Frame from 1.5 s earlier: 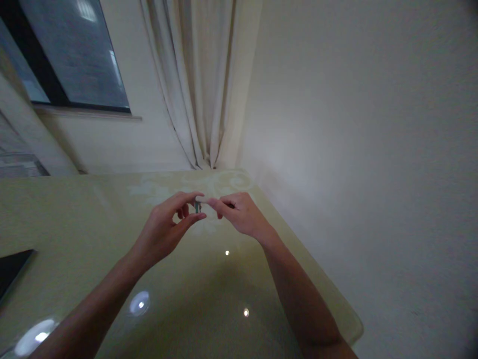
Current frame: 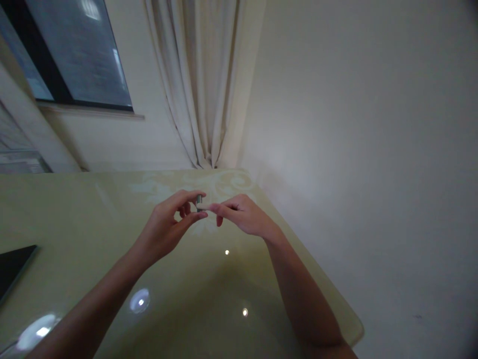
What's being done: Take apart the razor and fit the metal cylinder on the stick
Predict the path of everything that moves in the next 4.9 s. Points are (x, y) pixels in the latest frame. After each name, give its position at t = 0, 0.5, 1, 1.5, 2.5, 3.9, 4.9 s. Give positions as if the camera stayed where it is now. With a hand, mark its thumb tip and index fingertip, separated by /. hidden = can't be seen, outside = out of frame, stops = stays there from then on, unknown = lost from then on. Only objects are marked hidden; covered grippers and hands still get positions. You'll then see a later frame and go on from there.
right hand: (209, 206)/(218, 226) (212, 203)/(218, 222) (213, 200)/(219, 221) stops

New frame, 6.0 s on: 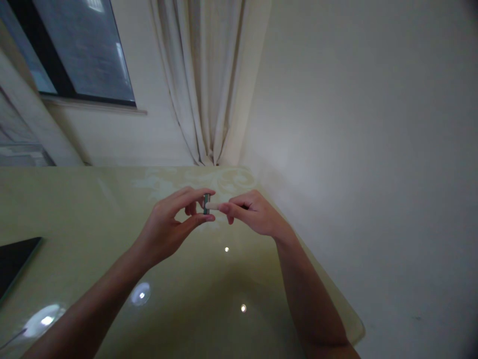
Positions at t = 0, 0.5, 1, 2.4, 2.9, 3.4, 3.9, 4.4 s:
white toothbrush with dark bristles: (223, 207) (220, 211) (220, 209) (234, 195) (261, 209) (270, 208) (260, 210) (261, 216)
small razor blade cartridge: (206, 203) (210, 206) (211, 207) (204, 201) (228, 220) (238, 210) stops
left hand: (213, 211)/(215, 193) (215, 214)/(218, 196) (216, 215)/(218, 197) (208, 207)/(209, 192) (230, 224)/(228, 211) (241, 215)/(235, 207) (240, 220)/(233, 206) (196, 238)/(191, 245)
right hand: (219, 206)/(230, 224) (216, 211)/(227, 228) (216, 206)/(230, 228) (227, 192)/(239, 217) (257, 204)/(251, 204) (266, 208)/(262, 206) (259, 210)/(257, 212) (222, 230)/(225, 232)

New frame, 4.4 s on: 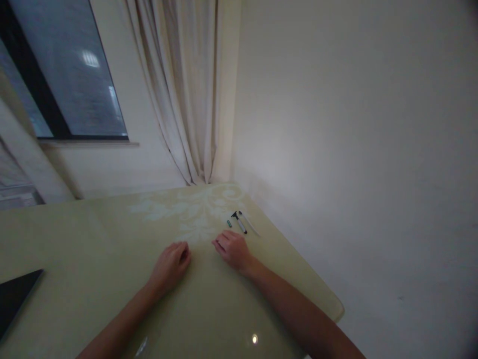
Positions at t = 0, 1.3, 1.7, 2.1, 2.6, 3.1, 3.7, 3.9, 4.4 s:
white toothbrush with dark bristles: (249, 223) (249, 223) (249, 223) (249, 223) (249, 223) (249, 223) (249, 223) (247, 220) (226, 223)
black and silver razor handle: (241, 224) (241, 224) (241, 224) (241, 224) (234, 220) (184, 232) (181, 236) stops
small razor blade cartridge: (229, 223) (202, 226) (175, 239) (175, 238) (175, 236) (166, 238) stops
small razor blade cartridge: (234, 213) (234, 213) (234, 213) (234, 213) (228, 213) (179, 223) stops
left hand: (190, 253)/(186, 260) (186, 260)/(182, 271) (183, 259)/(179, 270) (178, 243)/(173, 233) (177, 240)/(175, 235) (168, 241)/(166, 236) (167, 243)/(166, 235) (166, 242)/(166, 236) (167, 232)/(167, 231)
right hand: (214, 242)/(218, 244) (204, 232)/(201, 224) (182, 243)/(177, 231) (239, 214)/(242, 213) (234, 223)/(234, 219) (183, 235)/(187, 228) (208, 222)/(211, 221) (248, 216)/(250, 214) (229, 225)/(227, 224)

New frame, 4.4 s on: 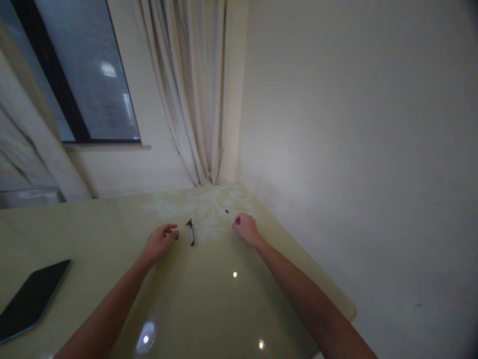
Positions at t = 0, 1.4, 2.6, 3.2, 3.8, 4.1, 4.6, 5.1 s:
white toothbrush with dark bristles: (235, 222) (207, 228) stops
black and silver razor handle: (192, 233) (192, 233) (193, 232) (210, 215) (219, 211) (217, 210) (218, 216) (218, 216)
small razor blade cartridge: (189, 221) (189, 221) (191, 222) (205, 203) stops
left hand: (178, 230)/(178, 229) (184, 252)/(178, 265) (193, 236)/(188, 241) (214, 224)/(210, 230) (207, 213)/(207, 207) (207, 216)/(209, 203) (209, 225)/(213, 208) (209, 226)/(213, 212)
right hand: (237, 225)/(235, 224) (218, 253)/(221, 260) (224, 234)/(229, 242) (207, 214)/(207, 222) (211, 216)/(214, 221) (213, 211)/(214, 220) (213, 214)/(213, 230) (213, 216)/(220, 228)

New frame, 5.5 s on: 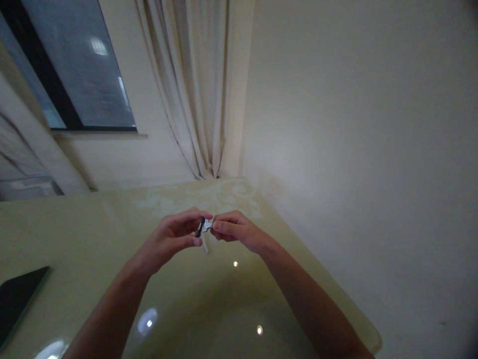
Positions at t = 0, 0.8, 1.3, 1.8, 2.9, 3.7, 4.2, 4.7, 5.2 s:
black and silver razor handle: (217, 226) (250, 202) (247, 201) (246, 203) (225, 217) (226, 224) (227, 224) (229, 222) (225, 232)
small razor blade cartridge: (173, 238) (173, 238) (173, 238) (173, 238) (172, 237) (207, 224) (210, 227) (210, 227) (211, 234)
small razor blade cartridge: (199, 227) (249, 225) (248, 222) (249, 223) hidden hidden hidden hidden hidden
left hand: (206, 242)/(211, 220) (244, 231)/(243, 223) (243, 229)/(241, 225) unknown
right hand: (212, 225)/(219, 239) (247, 189)/(238, 202) (243, 190)/(236, 203) (241, 191)/(235, 204) (218, 209)/(216, 224) (212, 226)/(212, 229) (212, 227)/(213, 229) (207, 235)/(211, 228) (211, 240)/(209, 233)

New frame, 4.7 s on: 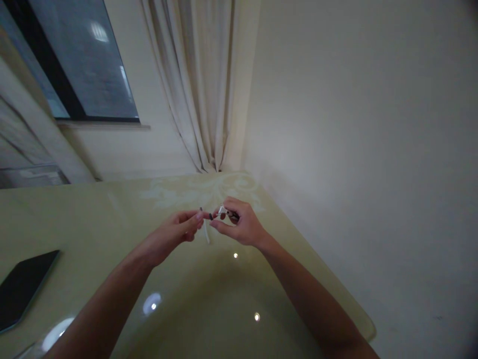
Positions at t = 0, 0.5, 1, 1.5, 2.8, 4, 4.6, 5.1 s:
black and silver razor handle: (230, 213) (226, 223) (225, 209) (216, 215) (217, 220) (219, 224) (219, 223) (253, 193)
small razor blade cartridge: (211, 216) (212, 223) (198, 207) hidden hidden hidden hidden (241, 192)
left hand: (205, 214)/(205, 224) (211, 222)/(210, 232) (202, 215)/(207, 201) (204, 222)/(209, 202) (207, 227)/(210, 205) (207, 235)/(211, 208) (205, 232)/(211, 208) (208, 225)/(200, 237)
right hand: (208, 225)/(213, 219) (212, 230)/(210, 224) (222, 204)/(214, 219) (215, 212)/(211, 234) (212, 219)/(220, 239) (205, 230)/(209, 241) (206, 228)/(211, 238) (246, 194)/(249, 197)

